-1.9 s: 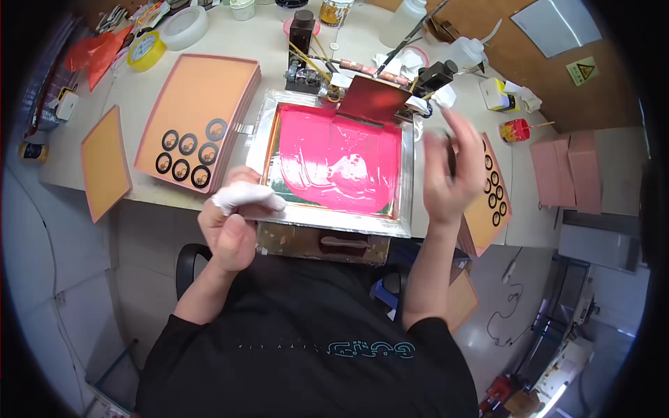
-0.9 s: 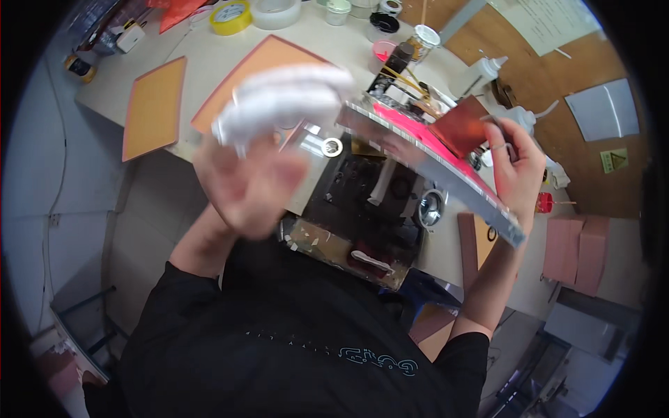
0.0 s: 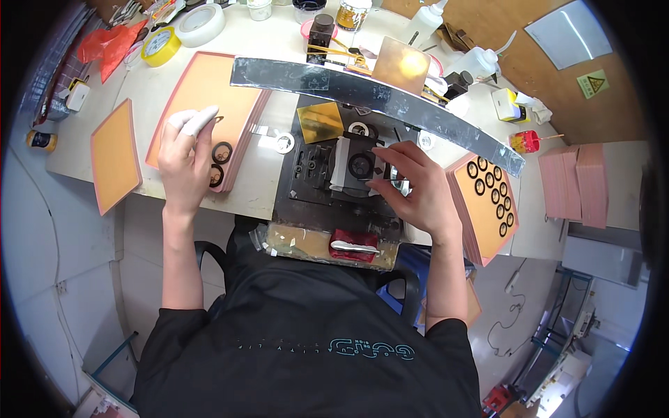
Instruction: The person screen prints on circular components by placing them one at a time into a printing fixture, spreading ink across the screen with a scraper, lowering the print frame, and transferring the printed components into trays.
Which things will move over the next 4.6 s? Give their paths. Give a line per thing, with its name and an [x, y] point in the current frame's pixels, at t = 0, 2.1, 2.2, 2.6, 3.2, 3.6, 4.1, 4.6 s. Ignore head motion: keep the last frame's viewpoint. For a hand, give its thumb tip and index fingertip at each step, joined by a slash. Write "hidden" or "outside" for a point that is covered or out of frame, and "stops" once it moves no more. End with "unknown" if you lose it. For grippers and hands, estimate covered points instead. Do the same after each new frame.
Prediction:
aluminum screen printing frame: [378, 94] [378, 94] [378, 94] [378, 94] [378, 94] [378, 94] [378, 94] [345, 167]
copper-colored ink scraper: [401, 66] [401, 66] [401, 66] [401, 66] [401, 66] [401, 66] [401, 66] [379, 128]
red lint brush with white handle: [353, 247] [353, 247] [353, 247] [353, 247] [359, 133] [343, 246] stops
black ring component: [214, 119] [358, 165] [358, 165] [358, 166] [363, 165] [360, 166] [364, 157] hidden
left hand: [212, 129]/[216, 111] [358, 206]/[364, 177] [358, 206]/[364, 176] [350, 215]/[358, 177] [318, 234]/[313, 174] [343, 199]/[351, 163] [331, 232]/[330, 118] [263, 231]/[290, 202]
right hand: [380, 184]/[379, 155] [436, 211]/[441, 209] [436, 211]/[441, 209] [408, 239]/[409, 230] [388, 160]/[386, 151] [370, 252]/[366, 243] [444, 217]/[441, 213] [418, 136]/[412, 119]

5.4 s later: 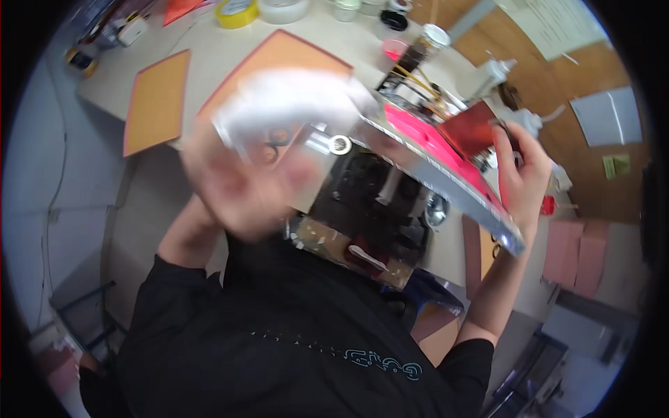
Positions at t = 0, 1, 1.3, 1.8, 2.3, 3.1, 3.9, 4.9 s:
aluminum screen printing frame: [435, 162] [450, 138] [450, 138] [450, 138] [450, 138] [450, 138] [450, 138] [390, 182]
copper-colored ink scraper: [468, 130] [465, 111] [465, 111] [465, 111] [465, 111] [465, 111] [465, 111] [416, 196]
red lint brush with white handle: [368, 256] [368, 256] [368, 256] [368, 256] [368, 256] [368, 256] [372, 229] [374, 256]
black ring component: hidden [417, 186] [501, 249] [499, 261] stops
black ring component: hidden [214, 90] [210, 110] [305, 143] [398, 184] [402, 185] [408, 184] [408, 184]
left hand: [298, 155]/[323, 116] [209, 98]/[213, 80] [208, 112]/[209, 90] [373, 159]/[386, 148] [390, 205]/[403, 195] [387, 227]/[401, 196] [360, 245]/[396, 142] [300, 218]/[327, 199]
right hand: [498, 142]/[497, 130] [422, 207]/[430, 183] [489, 257]/[499, 253] [493, 272]/[506, 269] [446, 243]/[452, 243] [419, 266]/[422, 258] [397, 244]/[392, 235] [444, 223]/[437, 206]

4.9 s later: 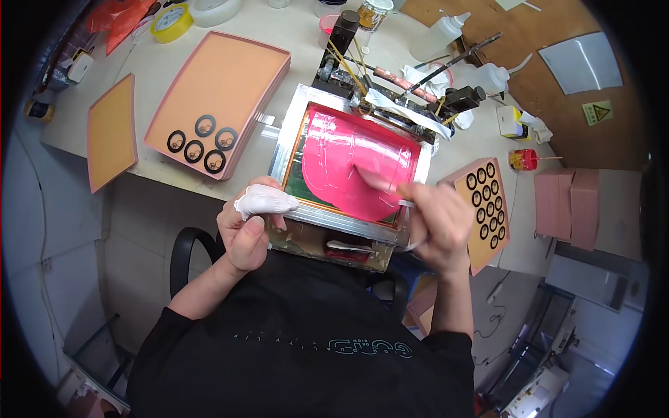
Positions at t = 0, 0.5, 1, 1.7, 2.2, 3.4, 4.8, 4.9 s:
aluminum screen printing frame: [353, 167] [401, 109] stops
copper-colored ink scraper: [378, 180] [419, 77] stops
red lint brush with white handle: [348, 250] [348, 250] [348, 250] [348, 250] [348, 250] [348, 250] [374, 216] [383, 159]
black ring component: [368, 169] [368, 169] [368, 169] [479, 217] [487, 250] stops
black ring component: [205, 125] [205, 125] [206, 124] [198, 125] [192, 113] [366, 168] stops
left hand: [259, 224]/[285, 199] [208, 132]/[221, 96] [203, 134]/[204, 116] [190, 134]/[195, 114] [181, 121]/[186, 104] [353, 195]/[360, 179] [318, 220]/[321, 165] [321, 242]/[325, 185]
right hand: [416, 204]/[405, 187] [470, 109]/[472, 92] [394, 189]/[405, 158] [468, 229]/[481, 218] [483, 260]/[491, 256] [435, 223]/[438, 222] [399, 227]/[399, 219] [406, 181]/[405, 173]

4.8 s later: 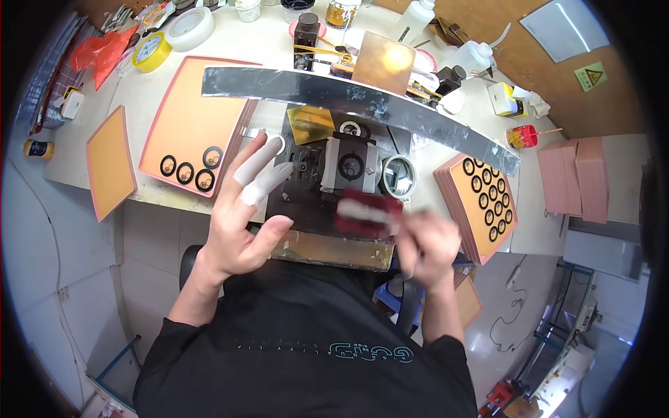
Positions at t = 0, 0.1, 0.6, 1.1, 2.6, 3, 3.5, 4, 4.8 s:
aluminum screen printing frame: [364, 98] [364, 98] [356, 111] [341, 168] [376, 104] stops
copper-colored ink scraper: [384, 64] [384, 64] [384, 64] [370, 132] [392, 65] stops
red lint brush with white handle: [368, 214] [370, 155] [356, 244] [356, 244] [356, 244] [356, 244] [356, 244] [356, 244] [375, 190]
black ring component: [351, 166] [351, 166] [351, 166] [351, 166] [351, 166] [454, 176] [460, 175] stops
black ring component: [168, 166] [168, 166] [168, 166] [168, 166] [162, 152] [146, 164] [239, 159] [351, 164] [352, 166]
left hand: [303, 224]/[300, 169] [302, 246]/[301, 189] [180, 208]/[203, 105] [259, 223]/[283, 215] [160, 162]/[160, 147] [143, 165]/[137, 145] [340, 170]/[357, 155] [344, 194]/[356, 177] [319, 227]/[311, 171]
right hand: [394, 223]/[392, 215] [397, 175]/[394, 166] [394, 245]/[391, 237] [405, 144]/[396, 124] [378, 183]/[377, 153] [445, 184]/[454, 169] [465, 198]/[479, 183] [429, 220]/[438, 212] [397, 204]/[393, 194]

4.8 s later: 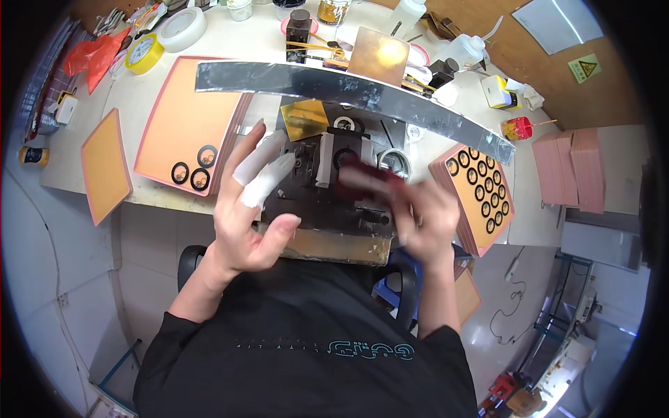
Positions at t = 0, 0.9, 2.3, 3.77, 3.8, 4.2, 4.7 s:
aluminum screen printing frame: [359, 92] [330, 162] [358, 97] stops
copper-colored ink scraper: [378, 56] [374, 105] [380, 61] stops
red lint brush with white handle: [369, 184] [348, 244] stops
black ring component: [207, 157] [207, 157] [209, 153] [348, 164] stops
left hand: [314, 222]/[305, 166] [242, 225]/[270, 193] [205, 167]/[211, 148] [340, 183]/[354, 167] [341, 185]/[354, 168] [346, 201]/[349, 174] [314, 214]/[315, 161]
right hand: [392, 198]/[388, 188] [421, 130]/[422, 108] [381, 181]/[387, 151] [424, 208]/[438, 198] [424, 208]/[438, 199] [426, 214]/[433, 209] [371, 249]/[367, 241]

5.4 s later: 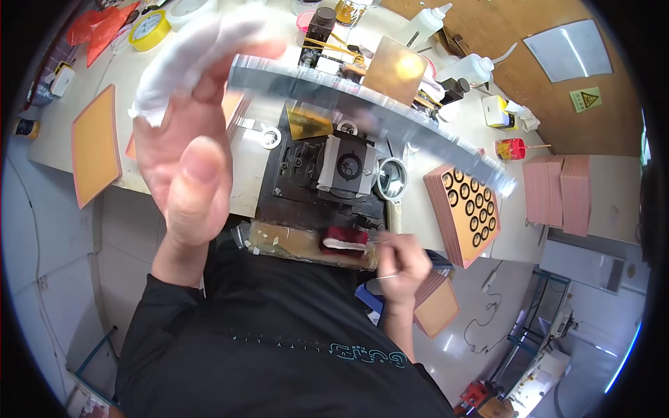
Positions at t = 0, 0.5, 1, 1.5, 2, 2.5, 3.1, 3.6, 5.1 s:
aluminum screen printing frame: [374, 110] [338, 168] [332, 163] [380, 107] stops
copper-colored ink scraper: [394, 71] [370, 137] [357, 186] [395, 69] stops
red lint brush with white handle: [345, 243] [345, 243] [345, 243] [345, 243] [345, 243] [345, 243] [345, 243] [345, 243] [389, 161]
black ring component: [348, 166] [348, 166] [348, 166] [348, 166] [348, 166] [460, 209] hidden hidden [462, 217]
black ring component: [176, 160] [176, 160] [176, 160] [175, 161] [159, 146] [160, 149] [256, 153] [345, 164] [354, 167]
left hand: [192, 157]/[204, 33] [245, 214]/[266, 195] [243, 224]/[260, 199] [180, 160]/[181, 142] [163, 156]/[165, 139] [158, 149]/[159, 129] [346, 175]/[360, 163] [341, 197]/[348, 179] [334, 204]/[340, 158]
right hand: [387, 242]/[384, 233] [402, 144]/[394, 130] [403, 193]/[390, 176] [437, 157]/[449, 140] [369, 184]/[371, 155] [450, 215]/[463, 204] [449, 225]/[466, 215] [414, 216]/[423, 210] [408, 180]/[409, 175]

